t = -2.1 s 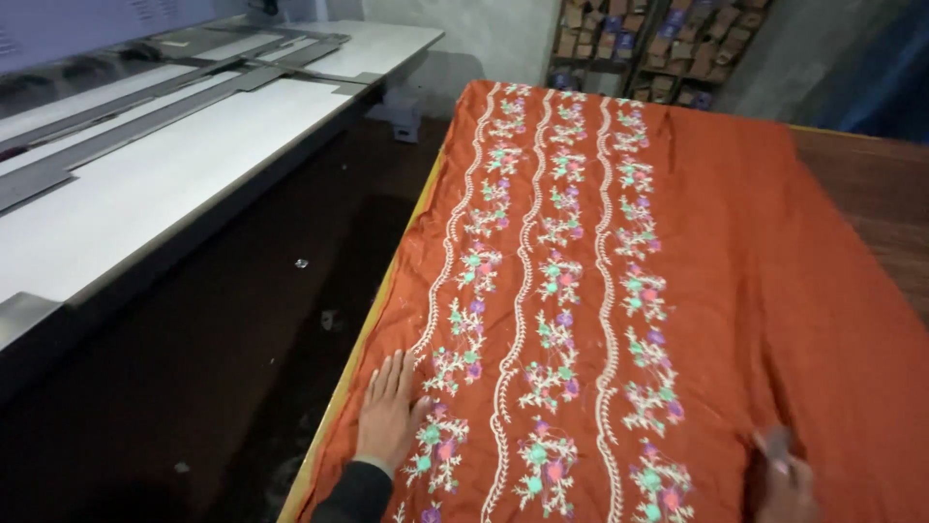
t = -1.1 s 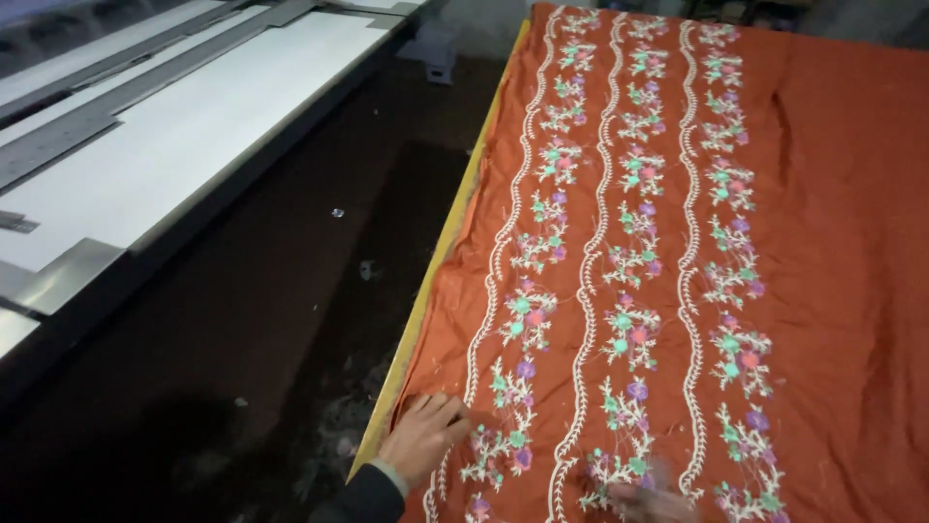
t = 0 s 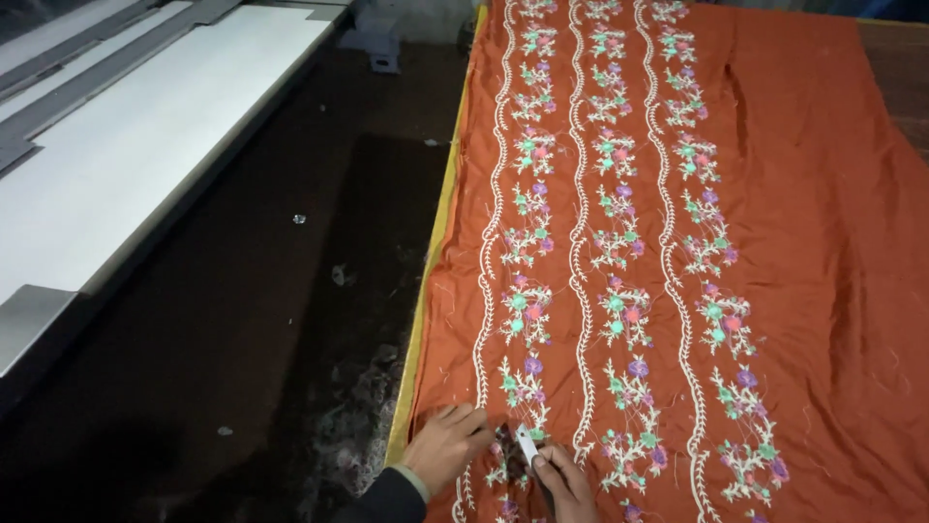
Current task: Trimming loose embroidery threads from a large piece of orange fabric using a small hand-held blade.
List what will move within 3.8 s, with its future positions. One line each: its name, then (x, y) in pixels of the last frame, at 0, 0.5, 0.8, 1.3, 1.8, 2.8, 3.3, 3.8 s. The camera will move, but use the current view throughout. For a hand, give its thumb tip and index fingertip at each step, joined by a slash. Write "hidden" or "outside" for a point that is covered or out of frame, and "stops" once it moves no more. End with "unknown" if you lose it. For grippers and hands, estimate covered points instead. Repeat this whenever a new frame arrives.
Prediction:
small metal blade: (528, 449) (499, 456) (503, 444) (626, 475) (618, 452) (656, 447) (675, 444) (712, 447)
orange embroidered fabric: (675, 269) (681, 269) (682, 269) (680, 289) (695, 286) (697, 256) stops
left hand: (484, 444)/(487, 440) (483, 446)/(480, 456) (470, 437)/(472, 439) (466, 442)/(472, 419) (545, 463)/(547, 457) (459, 414)/(463, 422) (367, 444)/(345, 419) (636, 409)/(628, 379)
right hand: (535, 455)/(541, 474) (508, 467)/(504, 473) (510, 458)/(505, 460) (627, 488)/(613, 500) (624, 464)/(625, 482) unknown

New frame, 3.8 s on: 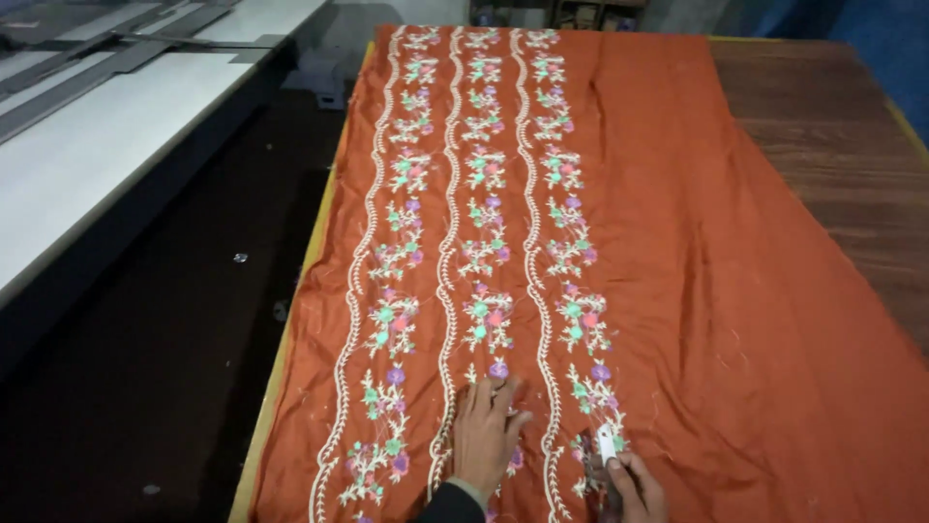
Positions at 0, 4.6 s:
small metal blade: (608, 447) (505, 372)
orange embroidered fabric: (573, 291) (533, 197)
left hand: (527, 414)/(517, 385) (385, 406)/(385, 404)
right hand: (612, 461)/(604, 466) (512, 384)/(505, 398)

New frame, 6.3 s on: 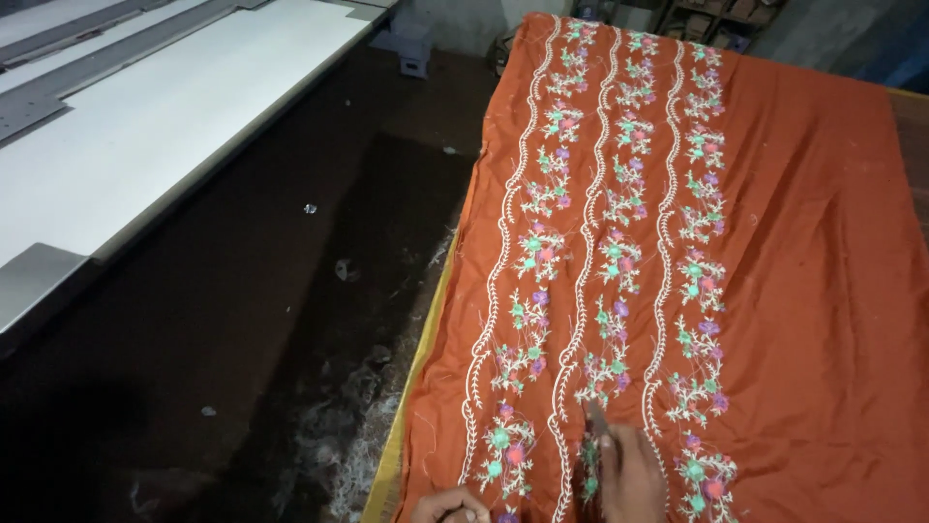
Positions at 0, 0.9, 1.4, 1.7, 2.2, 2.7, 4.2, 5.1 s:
small metal blade: (598, 423) hidden hidden hidden (533, 434) hidden hidden hidden
orange embroidered fabric: (679, 291) (646, 294) (669, 283) (669, 283) (661, 276) (665, 278) (671, 274) (651, 251)
left hand: (479, 504)/(486, 522) (370, 497)/(372, 501) (480, 374)/(491, 373) (474, 370)/(480, 371) (468, 376)/(475, 372) (469, 379)/(485, 371) (488, 355)/(488, 367) (486, 375)/(490, 377)

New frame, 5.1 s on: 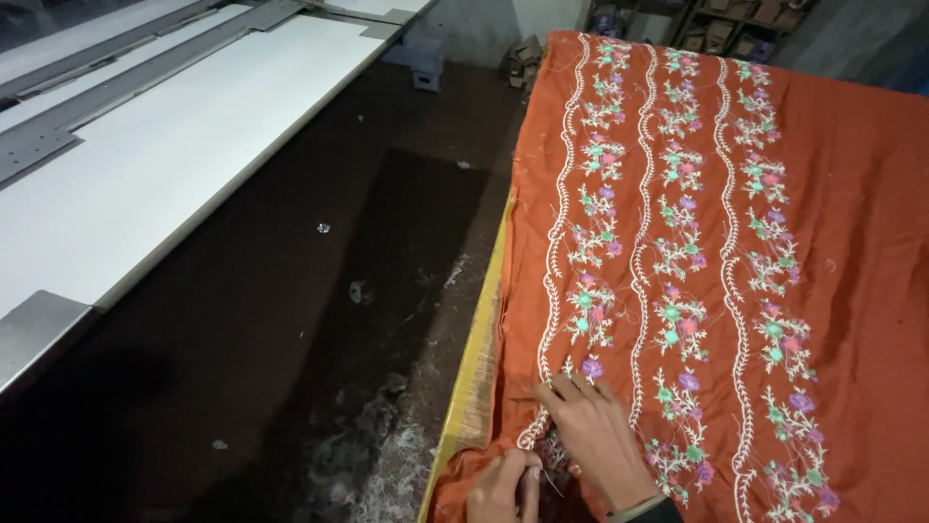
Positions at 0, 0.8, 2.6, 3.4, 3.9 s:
small metal blade: hidden (526, 392) (599, 463) outside outside
orange embroidered fabric: (711, 298) (704, 297) (734, 347) stops
left hand: (532, 467)/(536, 467) (505, 464)/(502, 458) unknown
right hand: (575, 405)/(538, 384) (574, 416)/(540, 403) (605, 471)/(610, 514) outside outside

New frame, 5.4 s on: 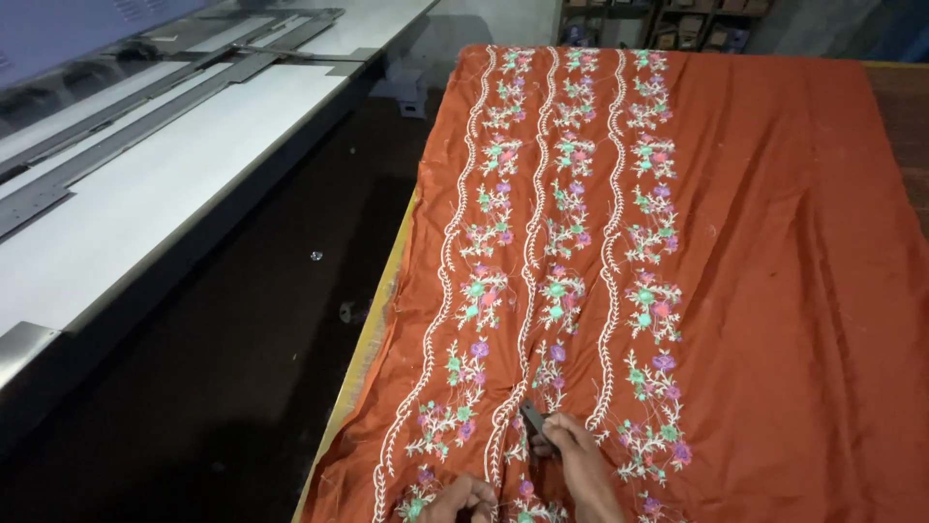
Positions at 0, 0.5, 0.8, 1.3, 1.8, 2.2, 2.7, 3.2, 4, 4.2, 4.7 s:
small metal blade: (534, 421) (550, 477) (616, 490) (735, 514) (700, 485) (641, 435) (629, 445) (658, 478) outside (755, 518) (732, 462)
orange embroidered fabric: (639, 298) (636, 304) (642, 314) (652, 333) (650, 324) (647, 323) (656, 323) (656, 320) (663, 338) (663, 338) (666, 317)
left hand: (475, 486)/(495, 505) (469, 502)/outside unknown
right hand: (550, 422)/(547, 443) (566, 496)/(557, 509) unknown

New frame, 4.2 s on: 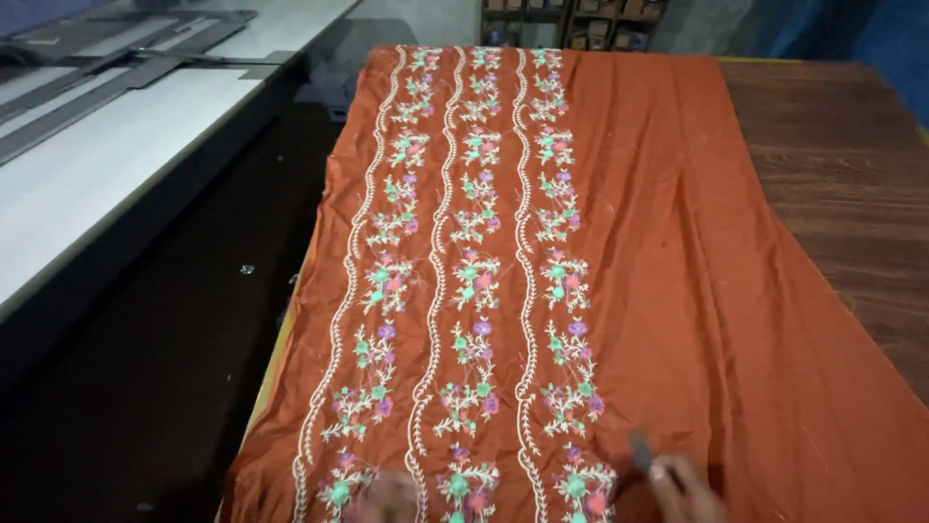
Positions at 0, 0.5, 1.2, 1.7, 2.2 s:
small metal blade: (642, 453) (619, 406) (589, 343) (579, 352) (566, 400)
orange embroidered fabric: (559, 305) (561, 286) (563, 260) (561, 246) (562, 241)

